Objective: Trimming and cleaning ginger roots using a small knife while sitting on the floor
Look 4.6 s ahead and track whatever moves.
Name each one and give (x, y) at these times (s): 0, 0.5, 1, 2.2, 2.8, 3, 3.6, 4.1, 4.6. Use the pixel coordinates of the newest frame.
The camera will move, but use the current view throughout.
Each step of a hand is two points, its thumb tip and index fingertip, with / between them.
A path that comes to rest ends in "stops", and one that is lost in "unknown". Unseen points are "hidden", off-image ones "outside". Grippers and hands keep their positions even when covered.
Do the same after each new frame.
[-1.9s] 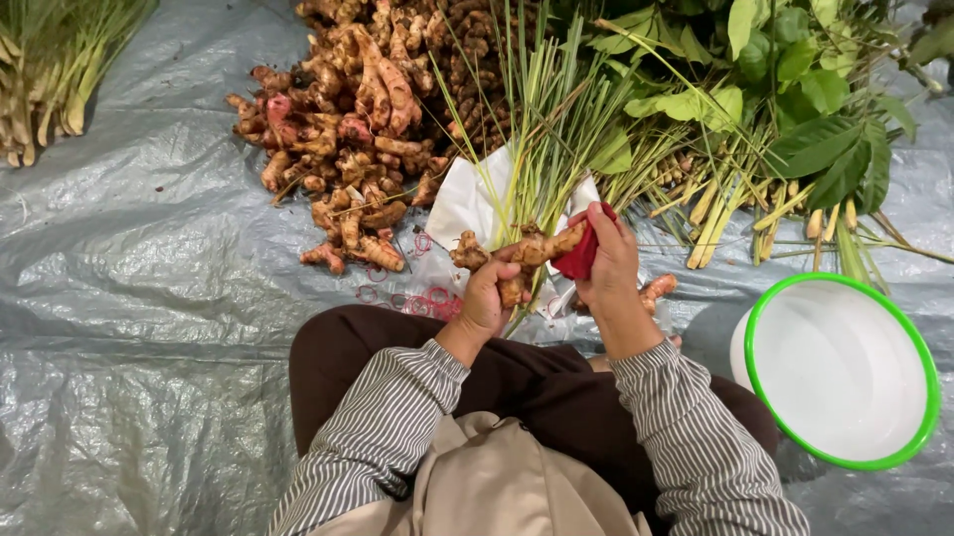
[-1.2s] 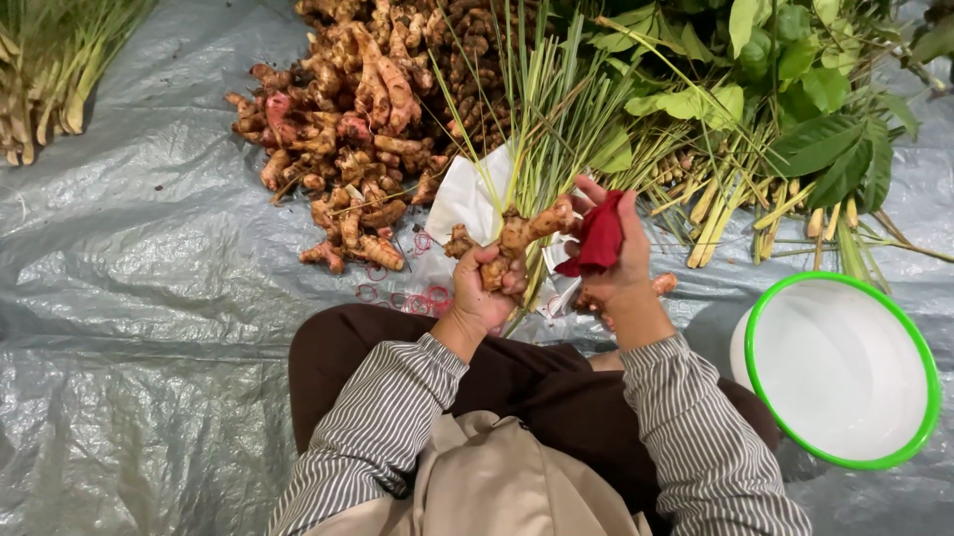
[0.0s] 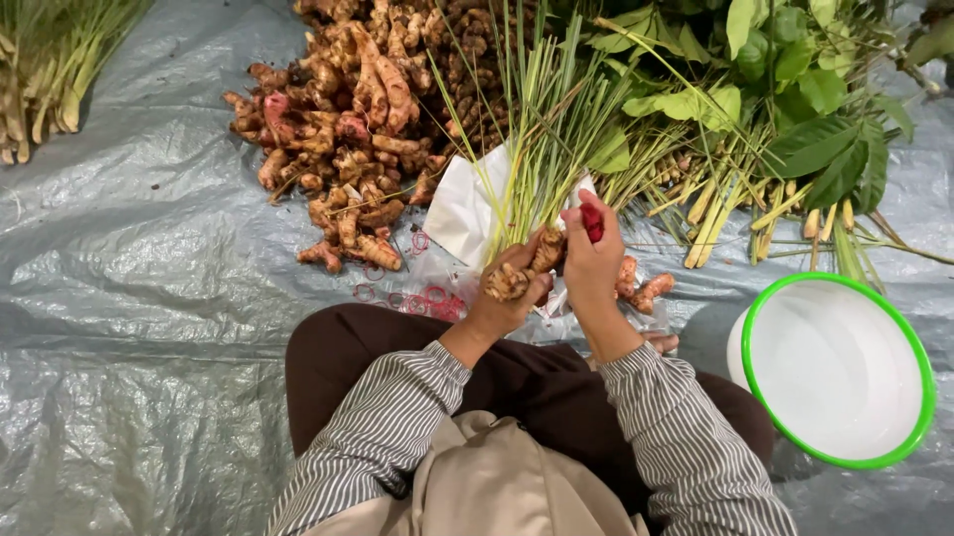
red cloth: (590, 223) (586, 243) (583, 237) (556, 235) (581, 234) (607, 231) (575, 221) (563, 240) (595, 221)
left hand: (551, 275)/(539, 231) (547, 278)/(548, 233) (536, 267)/(526, 222) (532, 281)/(533, 249) (541, 286)/(546, 253) (547, 285)/(546, 251) (534, 285)/(540, 257) (524, 280)/(538, 252) (549, 285)/(540, 247)
right hand: (575, 211)/(588, 191) (599, 198)/(578, 221) (599, 199)/(570, 192) (535, 234)/(542, 190) (585, 203)/(569, 213) (627, 187)/(588, 195) (562, 204)/(570, 212) (547, 238)/(554, 209) (599, 194)/(591, 209)

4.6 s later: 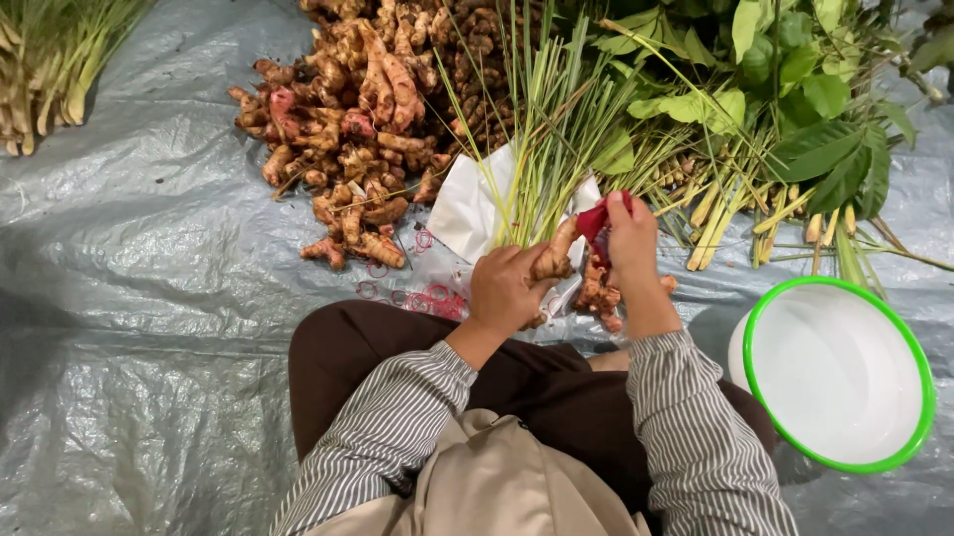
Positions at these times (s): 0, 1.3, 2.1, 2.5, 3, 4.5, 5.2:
knobby ginger root: (547, 261) (531, 273) (519, 257) (512, 250) (528, 268) (541, 243) (550, 233)
red cloth: (601, 222) (590, 236) (589, 234) (542, 252) (544, 253) (583, 247) (546, 276)
left hand: (554, 286)/(546, 247) (522, 256)/(564, 278) (504, 245)/(550, 257) (493, 221)/(533, 240) (524, 235)/(535, 260) (542, 260)/(532, 232) (531, 252)/(540, 230)
right hand: (604, 195)/(596, 210) (598, 200)/(572, 222) (589, 212)/(595, 184) (577, 215)/(551, 193) (534, 234)/(538, 222) (558, 221)/(563, 223) (523, 254)/(541, 223)

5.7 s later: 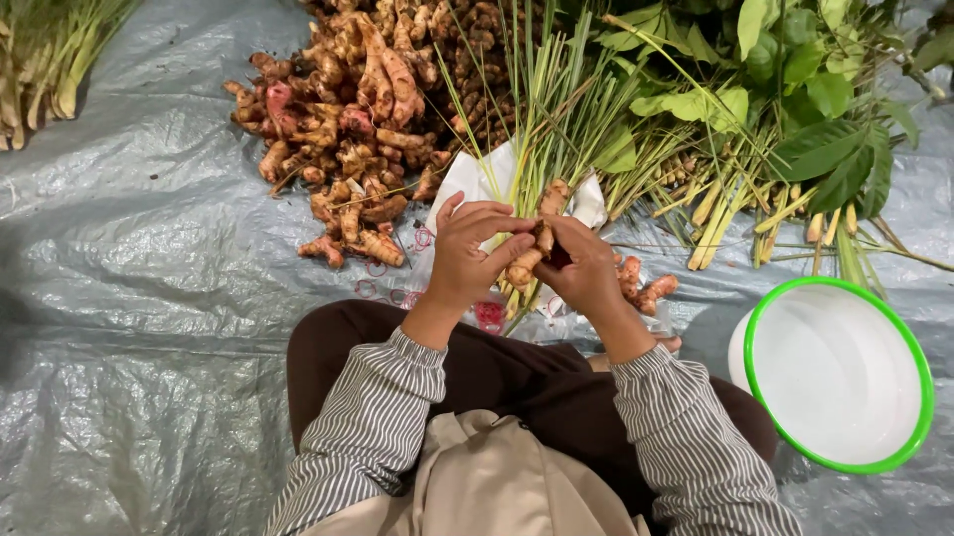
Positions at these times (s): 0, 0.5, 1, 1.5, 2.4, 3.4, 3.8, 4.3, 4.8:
knobby ginger root: (540, 238) (532, 240) (539, 239) (543, 253) (543, 257) (544, 266) (535, 264) (536, 240) (513, 240)
red cloth: (555, 259) (543, 262) (561, 258) (573, 264) (568, 269) (578, 285) (572, 285) (567, 256) (562, 254)
left hand: (534, 239)/(530, 226) (516, 242)/(509, 243) (503, 225)/(510, 226) (539, 249)/(536, 233) (532, 249)/(527, 249) (536, 245)/(536, 238) (529, 235)/(531, 243) (511, 227)/(523, 222) (493, 231)/(510, 221)
right hand: (524, 257)/(535, 228) (524, 255)/(528, 233) (532, 258)/(537, 223) (550, 278)/(545, 247) (557, 282)/(551, 253) (554, 291)/(549, 271) (549, 292)/(549, 274) (537, 263)/(547, 237) (537, 246)/(538, 233)

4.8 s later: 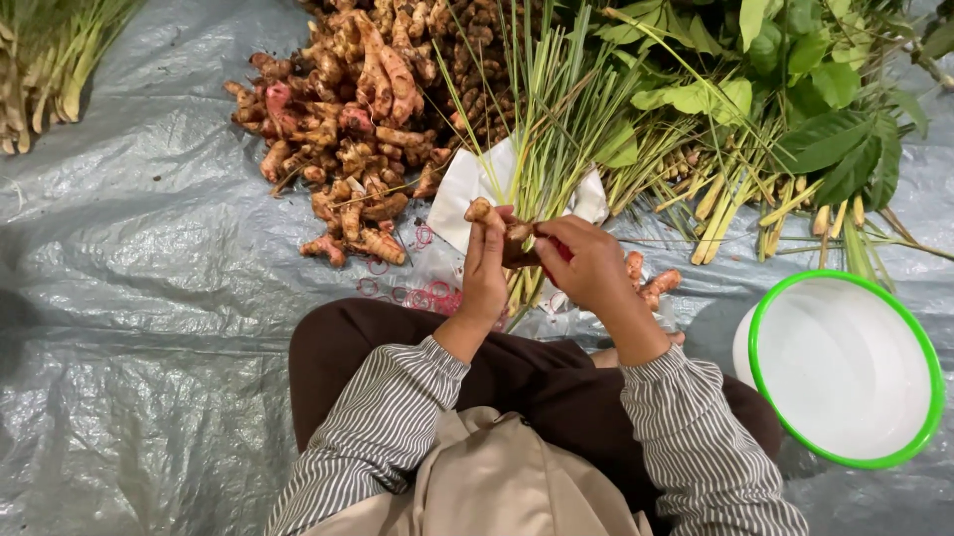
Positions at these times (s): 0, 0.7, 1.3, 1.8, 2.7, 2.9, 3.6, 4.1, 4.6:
knobby ginger root: (511, 237) (522, 252) (519, 257) (506, 243) (506, 236) (514, 238) (517, 271) (524, 291) (515, 288)
red cloth: (560, 250) (555, 255) (585, 247) (523, 277) (528, 266) (542, 259) (546, 253) (560, 243) (559, 249)
left hand: (491, 228)/(507, 218) (518, 236)/(529, 224) (498, 226)/(516, 200) (490, 231)/(506, 218) (493, 236)/(511, 212) (502, 240)/(510, 209) (511, 228)/(519, 227) (530, 243)/(544, 278) (520, 231)/(534, 274)
right hand: (536, 243)/(537, 230) (540, 246)/(546, 251) (599, 201)/(571, 210) (526, 240)/(532, 254) (509, 261)/(519, 248) (521, 253)/(530, 245) (537, 249)/(539, 195) (550, 221)/(548, 221) (531, 259)/(529, 214)

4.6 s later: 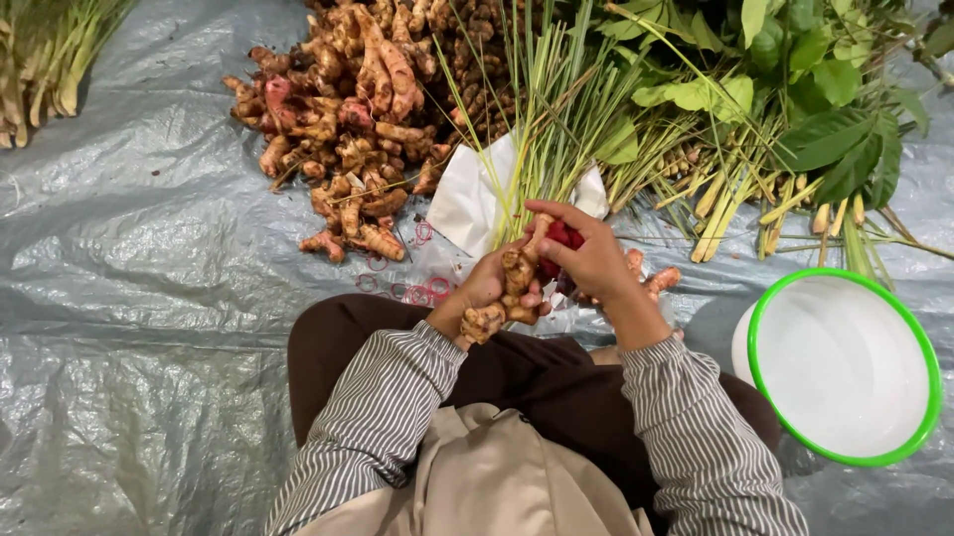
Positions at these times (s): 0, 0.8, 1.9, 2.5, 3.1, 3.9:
knobby ginger root: (514, 283) (516, 258) (512, 233) (503, 220) (522, 242) (508, 226)
red cloth: (559, 244) (585, 232) (567, 234) (601, 226) (573, 226) (580, 221)
left hand: (520, 226)/(534, 269) (529, 235)/(512, 214) (511, 221)/(502, 200) (478, 212)/(483, 204) (500, 211)/(538, 207) (498, 215)/(501, 208)
right hand: (530, 254)/(529, 209) (626, 194)/(581, 187) (604, 196)/(551, 194) (583, 219)/(596, 195) (574, 214)/(583, 200) (610, 196)/(598, 208)

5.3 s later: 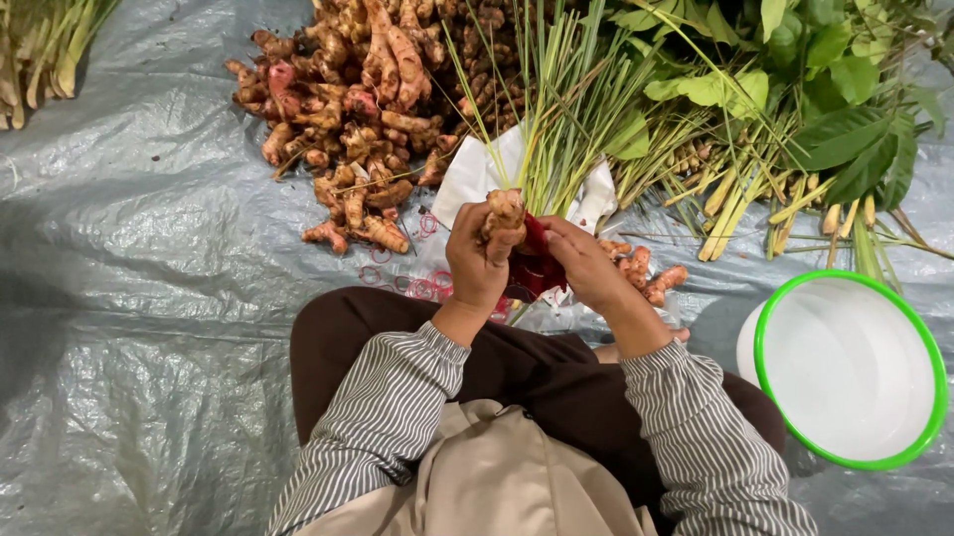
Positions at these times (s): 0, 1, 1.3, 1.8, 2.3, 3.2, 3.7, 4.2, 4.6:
knobby ginger root: (505, 223) (507, 233) (538, 259) (529, 213) (554, 231) (552, 227) (550, 248) (559, 267) (558, 260)
red cloth: (535, 258) (540, 267) (550, 238) (558, 215) (584, 258) (573, 252) (570, 235) (568, 237) (584, 239)
left hand: (512, 228)/(506, 213) (516, 239)/(508, 218) (500, 276)/(546, 235) (553, 236)/(536, 226) (565, 266)/(548, 238) (560, 258)/(545, 234) (560, 274)/(539, 259) (566, 291)/(549, 270) (559, 290)/(551, 263)
right hand: (545, 231)/(526, 230) (542, 237)/(531, 240) (556, 224)/(542, 238) (559, 213)/(561, 190) (579, 232)/(552, 240) (585, 219)/(565, 235) (556, 236)/(563, 186) (552, 240)/(559, 212) (572, 237)/(569, 200)

